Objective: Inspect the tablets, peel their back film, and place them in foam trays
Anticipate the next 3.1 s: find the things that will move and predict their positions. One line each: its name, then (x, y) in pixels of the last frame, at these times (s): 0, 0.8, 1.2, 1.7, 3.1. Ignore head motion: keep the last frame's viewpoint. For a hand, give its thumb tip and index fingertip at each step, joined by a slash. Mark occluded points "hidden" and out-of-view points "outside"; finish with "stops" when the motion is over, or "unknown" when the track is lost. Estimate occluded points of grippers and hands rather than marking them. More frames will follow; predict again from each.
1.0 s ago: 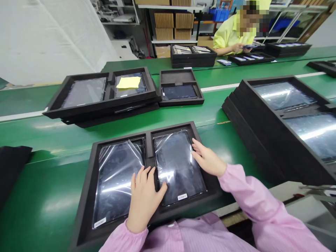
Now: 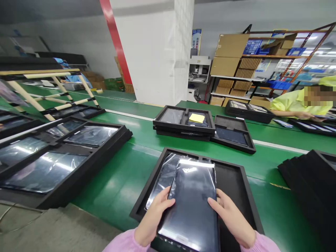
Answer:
gray tablet: (191, 203) (173, 192) (175, 188) (175, 179) (197, 172)
gray tablet: (164, 176) hidden hidden (179, 166) (205, 174)
left hand: (174, 196)/(177, 186) (160, 181)/(159, 178) (170, 180)/(169, 181) (161, 169)/(160, 171) (198, 139)/(201, 144)
right hand: (206, 196)/(204, 193) (187, 184)/(196, 190) (190, 176)/(200, 189) (190, 168)/(190, 166) (209, 177)/(206, 159)

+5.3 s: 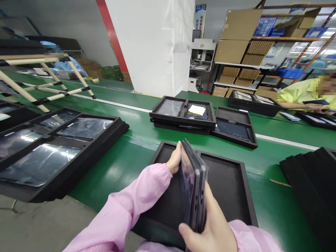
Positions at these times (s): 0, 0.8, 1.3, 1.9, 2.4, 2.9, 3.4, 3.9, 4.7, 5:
gray tablet: (190, 183) (176, 173) (178, 171) (182, 177) (182, 179) (184, 178) (187, 176) (187, 176) (192, 182) (192, 182)
gray tablet: (200, 183) (182, 172) (184, 171) (188, 176) (188, 178) (190, 177) (192, 175) (193, 175) (198, 181) (198, 182)
right hand: (184, 216)/(195, 168) (185, 184)/(181, 167) (187, 180)/(182, 165) (178, 197)/(180, 166) (179, 202)/(178, 165) (184, 201)/(180, 167) (186, 202)/(182, 169) (187, 204)/(184, 169) (199, 176)/(192, 154) (201, 176)/(190, 156)

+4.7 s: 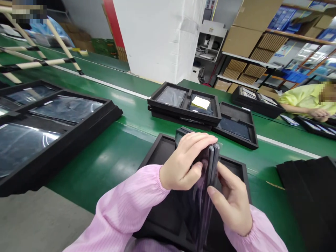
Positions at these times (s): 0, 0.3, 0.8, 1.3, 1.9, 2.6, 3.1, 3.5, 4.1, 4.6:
gray tablet: (203, 193) (202, 192) (202, 193) (204, 196) (199, 191) (192, 186) (191, 185) (190, 183) (187, 176) (197, 188)
gray tablet: (211, 193) (210, 193) (212, 193) (214, 196) (207, 191) (199, 185) (198, 185) (200, 182) (194, 176) (204, 187)
left hand: (199, 163)/(219, 141) (200, 159)/(220, 138) (202, 160)/(222, 141) (204, 163)/(224, 145) (196, 156)/(215, 137) (190, 152)/(207, 132) (188, 144)/(196, 125) unknown
right hand: (208, 183)/(203, 156) (210, 183)/(199, 158) (212, 178)/(200, 161) (213, 179)/(202, 166) (208, 169)/(199, 153) (191, 185)/(202, 150) (191, 181)/(200, 148) (193, 192)/(203, 160) (195, 217)/(197, 175) (204, 207)/(204, 172)

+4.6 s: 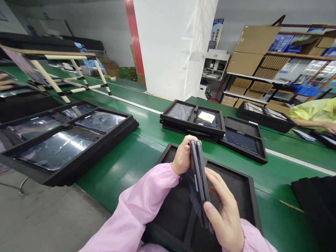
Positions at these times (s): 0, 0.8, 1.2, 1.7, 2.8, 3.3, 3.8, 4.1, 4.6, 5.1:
gray tablet: (198, 183) (186, 179) (183, 175) (183, 178) (187, 183) (190, 195) (191, 201) (173, 200) (156, 202) (163, 208)
gray tablet: (204, 183) (192, 177) (191, 174) (191, 178) (194, 184) (199, 196) (199, 203) (180, 202) (166, 201) (171, 207)
clear protective film: hidden hidden hidden hidden hidden hidden hidden hidden (169, 199) (175, 204)
right hand: (204, 199)/(204, 171) (190, 210)/(192, 176) (190, 217)/(193, 171) (182, 220)/(190, 173) (189, 193)/(189, 167) (199, 166)/(190, 151) (200, 162)/(195, 163) (194, 160)/(191, 155) (184, 166)/(169, 169) (187, 167)/(170, 168)

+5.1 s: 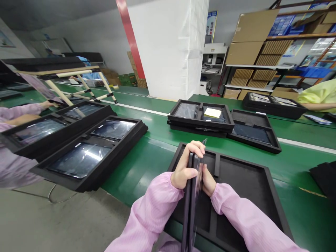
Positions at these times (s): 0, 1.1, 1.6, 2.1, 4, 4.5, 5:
gray tablet: (188, 200) hidden hidden hidden (201, 190) (202, 192) (202, 195)
gray tablet: (196, 199) (209, 184) (211, 183) (209, 187) (236, 188) stops
clear protective film: (198, 196) (209, 184) (207, 185) (205, 187) hidden hidden hidden
clear protective film: hidden hidden hidden hidden (200, 188) (195, 191) (189, 195)
left hand: (200, 172)/(199, 160) (204, 206)/(205, 192) (203, 209)/(205, 194) (204, 211)/(205, 198) (181, 216)/(183, 200) unknown
right hand: (203, 162)/(186, 165) (232, 183)/(233, 187) unknown

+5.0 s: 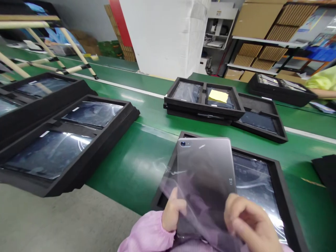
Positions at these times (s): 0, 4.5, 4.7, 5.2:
gray tablet: (207, 190) hidden hidden (78, 150)
black foam tray: hidden (223, 187) (230, 188) (229, 194)
left hand: (185, 207)/(186, 191) (179, 177)/(175, 169) (179, 180)/(177, 170) (177, 202)/(187, 185)
right hand: (230, 221)/(231, 234) (329, 216)/(322, 201) (239, 170)/(233, 164) (222, 156)/(220, 154)

